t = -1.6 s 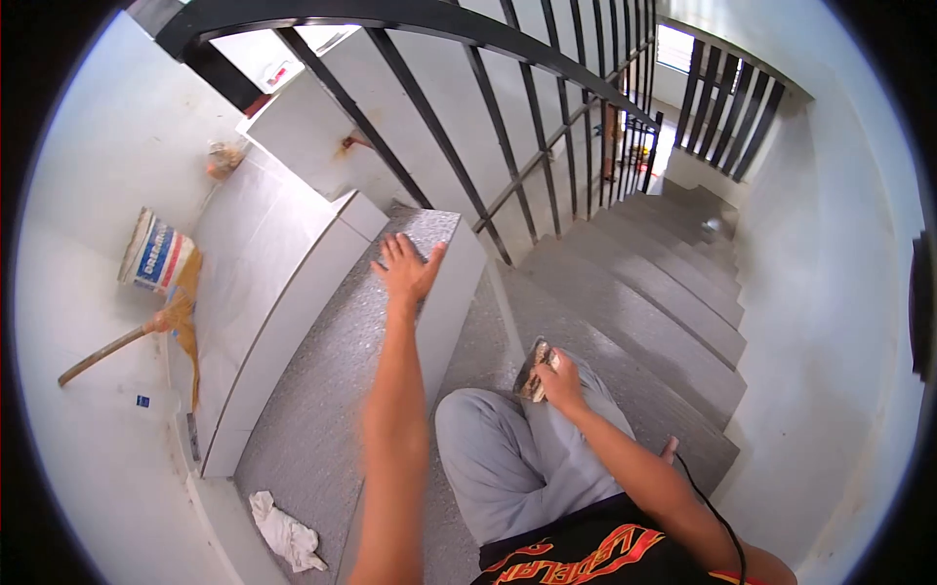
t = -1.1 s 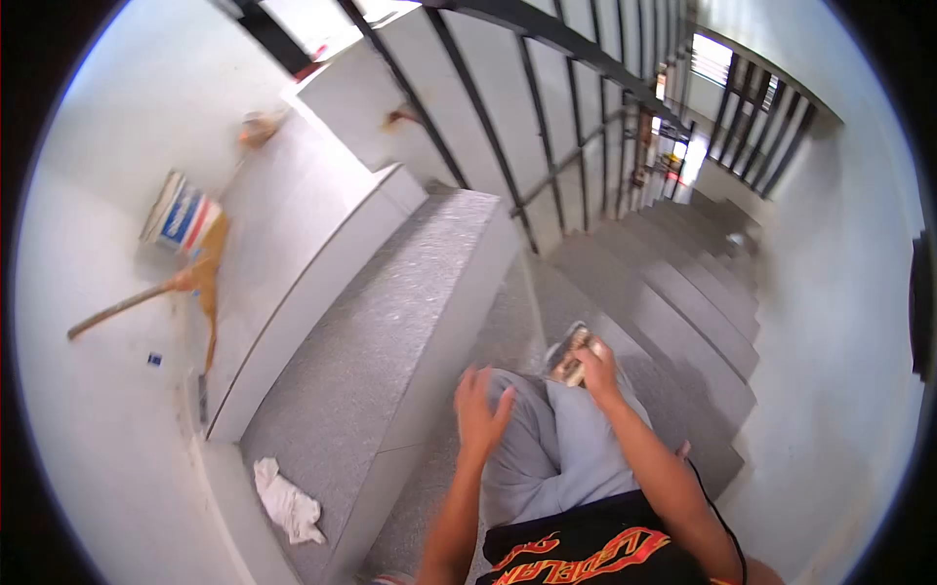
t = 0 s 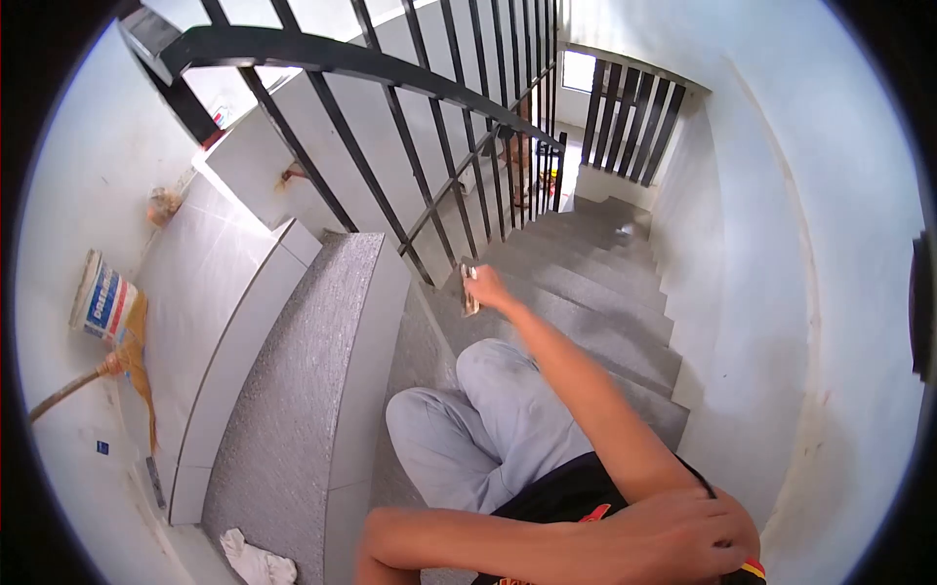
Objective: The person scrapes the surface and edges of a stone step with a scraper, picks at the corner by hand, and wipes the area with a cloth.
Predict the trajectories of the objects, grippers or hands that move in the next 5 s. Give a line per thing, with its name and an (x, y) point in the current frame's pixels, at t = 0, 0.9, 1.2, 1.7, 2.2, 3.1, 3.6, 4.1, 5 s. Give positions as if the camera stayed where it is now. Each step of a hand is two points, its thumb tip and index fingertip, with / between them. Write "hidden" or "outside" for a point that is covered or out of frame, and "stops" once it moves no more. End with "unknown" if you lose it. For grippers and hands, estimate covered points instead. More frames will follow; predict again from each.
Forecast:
metal scraper with wooden grip: (468, 290) (475, 412) (451, 484) (447, 452) (408, 469) (420, 457) stops
left hand: outside/(733, 567) (441, 447)/(428, 421) (384, 443)/(369, 409) (447, 474)/(421, 439) (430, 463)/(387, 447) (447, 451)/(398, 443) stops
right hand: (465, 274)/(469, 280) (474, 408)/(473, 403) (457, 491)/(446, 479) (454, 467)/(444, 446) (479, 421)/(488, 369) (495, 410)/(515, 356) (495, 409)/(514, 357) (499, 406)/(516, 356) (502, 402)/(520, 352)

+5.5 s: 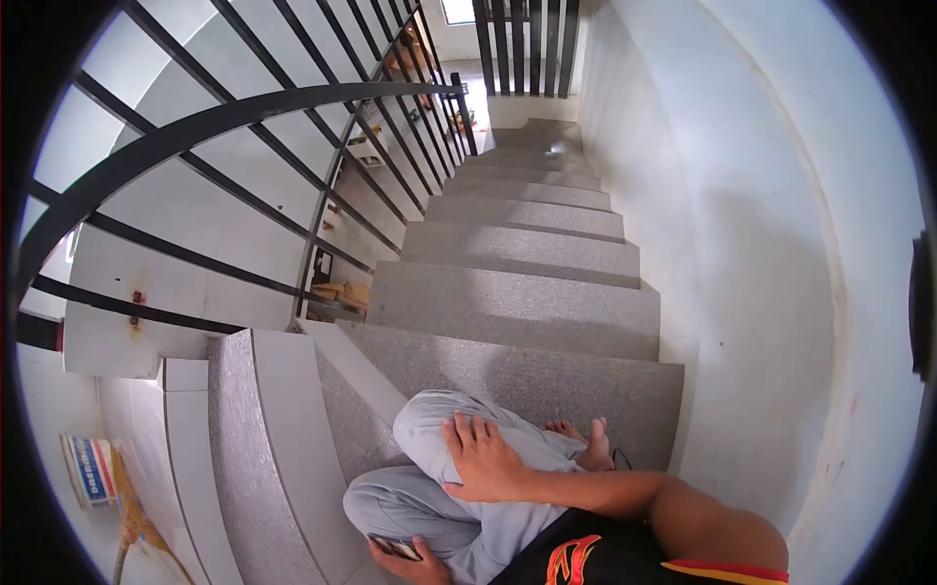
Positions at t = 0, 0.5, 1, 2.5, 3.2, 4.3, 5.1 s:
metal scraper with wooden grip: (395, 548) (396, 548) (395, 548) (254, 531) (226, 446) (232, 382) (238, 369)
left hand: (415, 534)/(370, 538) (414, 536)/(370, 540) (415, 535)/(370, 539) (237, 524)/(249, 536) (213, 432)/(210, 441) (227, 362)/(213, 363) (237, 352)/(223, 349)

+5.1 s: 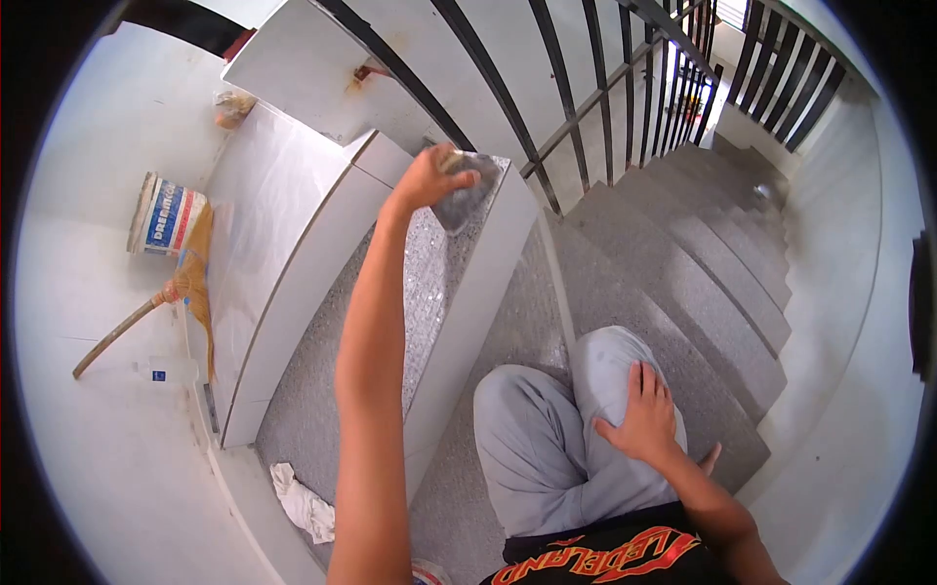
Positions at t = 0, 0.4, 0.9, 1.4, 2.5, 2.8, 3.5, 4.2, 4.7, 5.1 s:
metal scraper with wooden grip: (463, 190) (463, 188) (459, 174) (484, 186) (530, 224) (513, 204) (509, 197) (500, 203) stops
left hand: (479, 173)/(454, 161) (478, 170)/(455, 157) (474, 160)/(450, 147) (489, 165)/(466, 154) (466, 200)/(476, 182) (490, 213)/(490, 192) (482, 208)/(486, 188) stops
right hand: (602, 418)/(640, 360) (601, 418)/(639, 360) (603, 418)/(641, 360) (603, 389)/(644, 334) (535, 196)/(529, 198) (511, 180)/(504, 186) (502, 176)/(497, 182) (496, 181)/(488, 188) (496, 179)/(487, 186) (487, 184)/(478, 193)

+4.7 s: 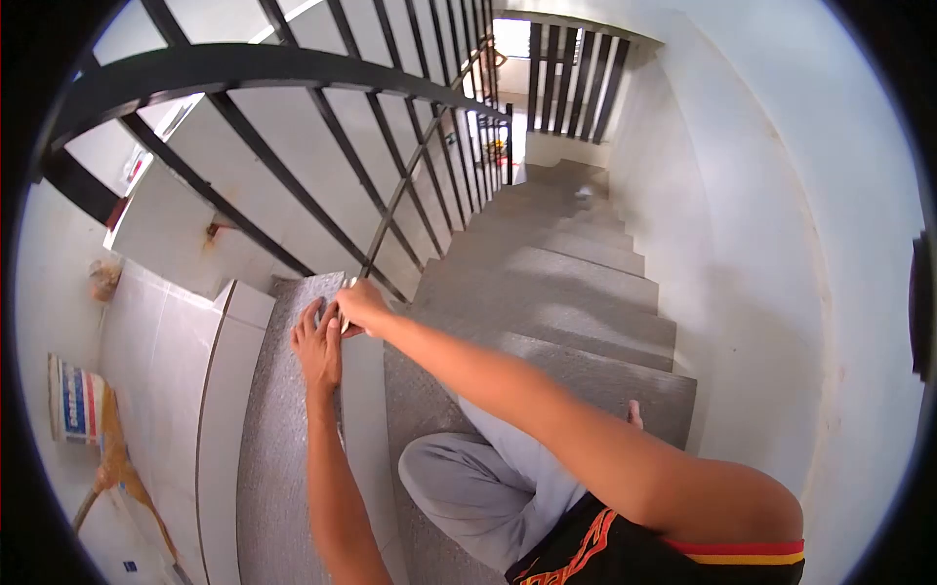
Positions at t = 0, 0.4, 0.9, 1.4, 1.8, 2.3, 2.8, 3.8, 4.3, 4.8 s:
metal scraper with wooden grip: (346, 304) (343, 308) (337, 313) (339, 311) (342, 315) (348, 306) (345, 303) (349, 303) (346, 297) (342, 281)
left hand: (333, 316)/(332, 300) (329, 315)/(330, 299) (329, 316)/(330, 299) (326, 317)/(321, 300) (327, 316)/(329, 301) (335, 314)/(332, 297) (331, 311)/(328, 295) (335, 312)/(330, 295) (331, 310)/(330, 296) (323, 295)/(323, 282)
right hand: (337, 291)/(332, 299) (332, 297)/(328, 308) (334, 296)/(327, 309) (334, 297)/(329, 311) (319, 316)/(317, 320) (336, 297)/(333, 302) (336, 292)/(329, 305) (337, 293)/(336, 299) (338, 292)/(335, 297) (333, 279)/(332, 285)

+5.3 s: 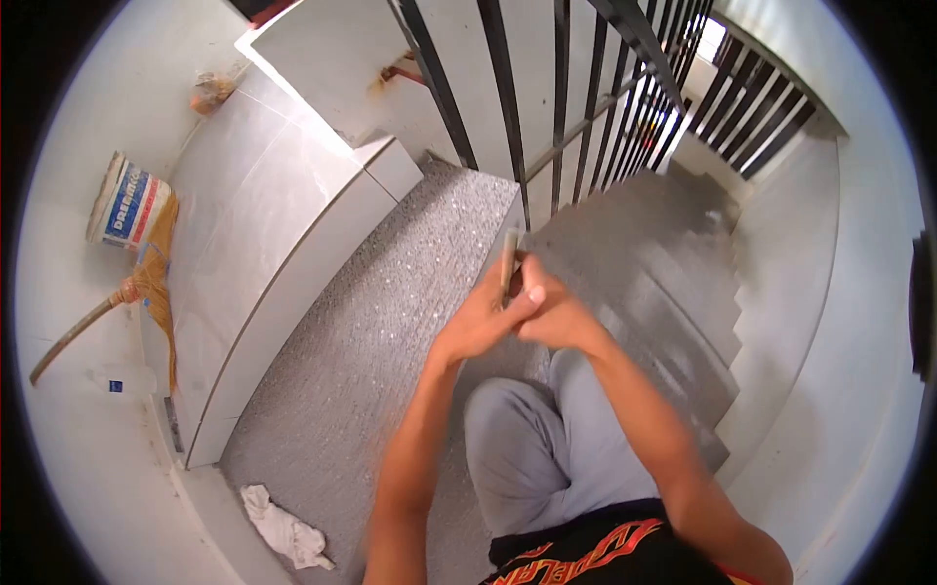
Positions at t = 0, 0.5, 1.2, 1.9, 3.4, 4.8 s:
metal scraper with wooden grip: (508, 269) (424, 228) (450, 197) (493, 198) (520, 201) (579, 336)
left hand: (525, 274)/(532, 277) (422, 213)/(404, 210) (466, 186)/(437, 175) (501, 184)/(480, 162) (508, 222)/(508, 186) (496, 247)/(502, 219)
right hand: (510, 287)/(511, 267) (569, 361)/(568, 351) (575, 350)/(573, 346) (570, 338)/(573, 325) (517, 173)/(512, 180) (590, 328)/(585, 324)

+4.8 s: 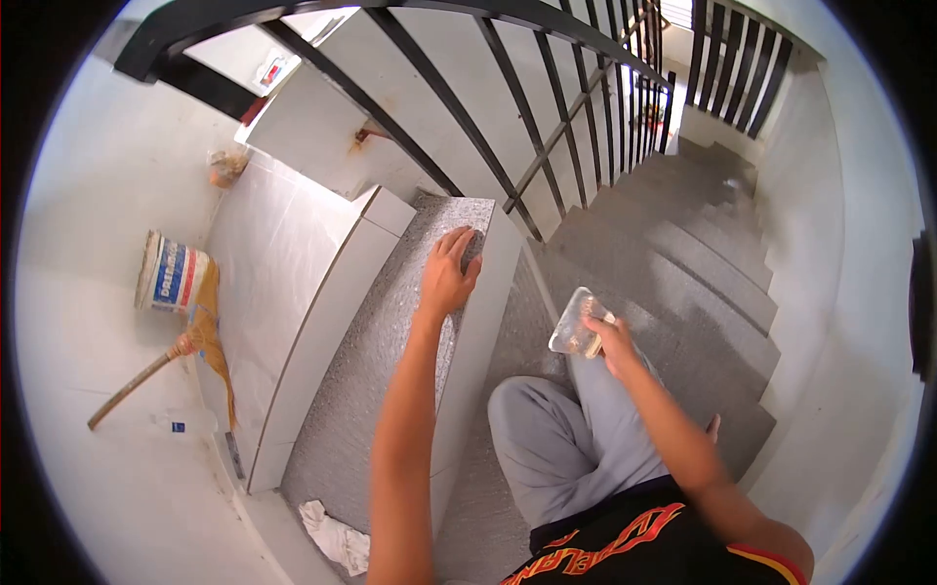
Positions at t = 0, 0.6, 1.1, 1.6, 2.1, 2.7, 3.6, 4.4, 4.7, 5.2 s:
metal scraper with wooden grip: (580, 325) (507, 230) (558, 278) (598, 307) (557, 402) (467, 378) (450, 242) (446, 243) (443, 241) (443, 249)
left hand: (481, 258)/(482, 233) (487, 242)/(480, 222) (502, 216)/(489, 192) (497, 365)/(497, 369) (536, 454)/(502, 440) (477, 383)/(476, 358) (463, 222)/(435, 220) (459, 227)/(434, 215) (458, 232)/(435, 219) (455, 231)/(430, 225)
right hand: (587, 315)/(584, 313) (511, 215)/(509, 216) (559, 262)/(561, 260) (605, 297)/(598, 291) (560, 389)/(554, 379) (488, 428)/(481, 385) (575, 352)/(574, 346) stops

